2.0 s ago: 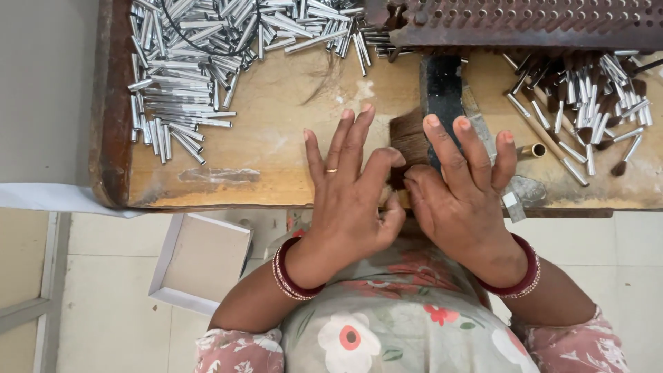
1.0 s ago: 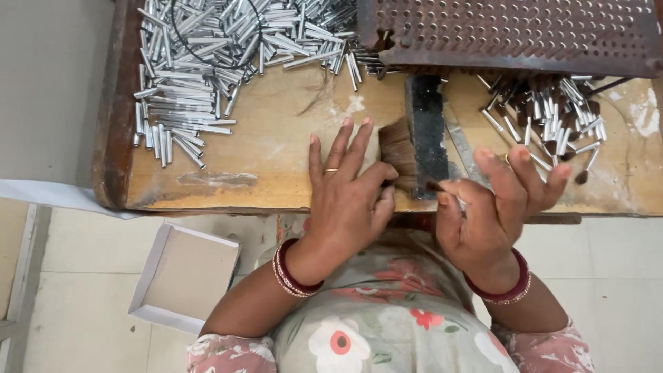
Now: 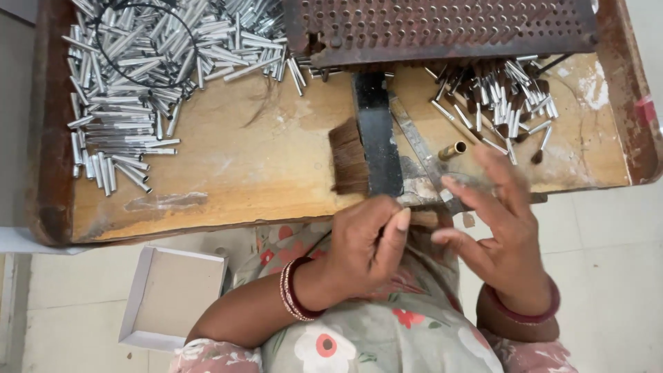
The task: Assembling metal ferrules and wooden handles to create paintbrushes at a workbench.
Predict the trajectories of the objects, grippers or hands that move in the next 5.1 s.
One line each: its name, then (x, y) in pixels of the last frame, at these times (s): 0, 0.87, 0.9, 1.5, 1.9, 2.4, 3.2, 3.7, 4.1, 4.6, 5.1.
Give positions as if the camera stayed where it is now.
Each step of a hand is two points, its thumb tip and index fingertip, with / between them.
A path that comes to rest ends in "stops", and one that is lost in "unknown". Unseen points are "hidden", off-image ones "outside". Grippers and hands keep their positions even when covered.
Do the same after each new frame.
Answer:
small tuft of brown bristles: (423, 219) (475, 150) (476, 149) (476, 157) (476, 163) (467, 151) (466, 180) (466, 205) (463, 221) (486, 204) (477, 190)
brass shaping cup: (452, 151) (452, 151) (452, 151) (452, 151) (469, 162) (462, 151) (456, 151) (449, 153) stops
left hand: (396, 211)/(391, 221) (448, 172)/(473, 102) (445, 171)/(474, 104) (413, 180)/(404, 128) (312, 164)/(303, 165) (321, 168)/(311, 162) (328, 168)/(320, 162) (446, 204)/(448, 192) (444, 212)/(440, 219) (293, 130)/(297, 117) (212, 81)/(212, 62)
right hand: (434, 224)/(450, 186) (475, 152)/(477, 151) (476, 152)/(479, 151) (453, 172)/(504, 125) (450, 163)/(468, 151) (443, 160)/(464, 147) (457, 143)/(467, 145) (501, 212)/(486, 204) (454, 234)/(460, 202) (487, 210)/(488, 197) (478, 203)/(481, 194)

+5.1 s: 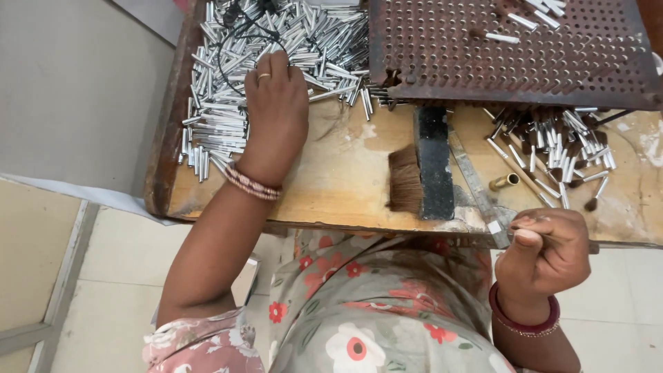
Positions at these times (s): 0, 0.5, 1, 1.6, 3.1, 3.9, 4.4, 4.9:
small tuft of brown bristles: (526, 222) (493, 250) (484, 255) (477, 252) hidden (431, 230) hidden hidden
silver metal ferrule: hidden (474, 245) (466, 250) (454, 245) (404, 199) (446, 241) (452, 263) (449, 271)
wooden stick with metal tips: (521, 173) (521, 173) (521, 173) (521, 173) (476, 253) (513, 175) stops
left hand: (293, 94)/(297, 79) (444, 241)/(461, 231) (447, 243)/(453, 234) (445, 243)/(446, 235) (403, 206)/(408, 196) (442, 243)/(443, 236) (436, 244)/(439, 244) (432, 242)/(434, 250)
right hand: (526, 232)/(529, 227) (514, 251)/(504, 242) (487, 252)/(498, 245) (478, 257)/(490, 239) (485, 257)/(495, 251) (478, 238)/(490, 215) (449, 274)/(457, 257) (448, 280)/(458, 270)

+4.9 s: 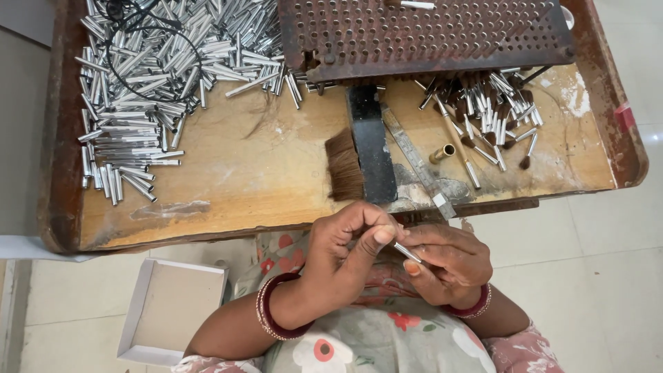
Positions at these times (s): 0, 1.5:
silver metal ferrule: (407, 253) (456, 222)
left hand: (385, 229)/(390, 235) (426, 262)/(406, 247)
right hand: (408, 261)/(417, 249) (464, 231)/(463, 221)

